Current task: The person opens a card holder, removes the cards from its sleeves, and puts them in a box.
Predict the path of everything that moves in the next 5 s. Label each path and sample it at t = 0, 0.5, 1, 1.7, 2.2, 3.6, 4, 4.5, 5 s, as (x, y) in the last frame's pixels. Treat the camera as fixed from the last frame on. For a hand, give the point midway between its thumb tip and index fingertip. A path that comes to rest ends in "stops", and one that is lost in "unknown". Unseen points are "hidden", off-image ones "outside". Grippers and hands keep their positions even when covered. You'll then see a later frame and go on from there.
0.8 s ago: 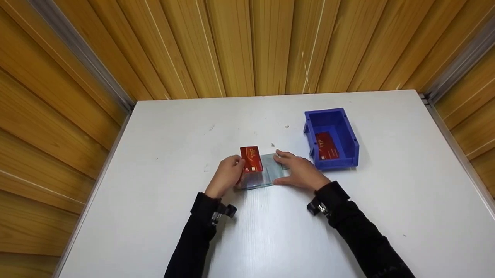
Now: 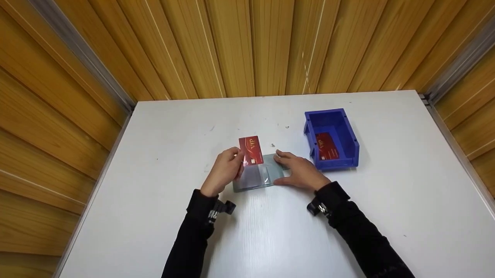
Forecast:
red VIP card: (251, 151) (254, 153) (258, 155) (261, 156) (288, 141) (320, 137) (321, 139) (321, 139) hidden
left hand: (249, 159) (251, 161) (257, 163) (261, 164) (257, 169) (249, 174) (249, 174) unknown
right hand: (278, 172) (277, 169) (270, 150) (268, 153) (297, 139) (327, 139) (329, 136) (328, 138) (325, 124)

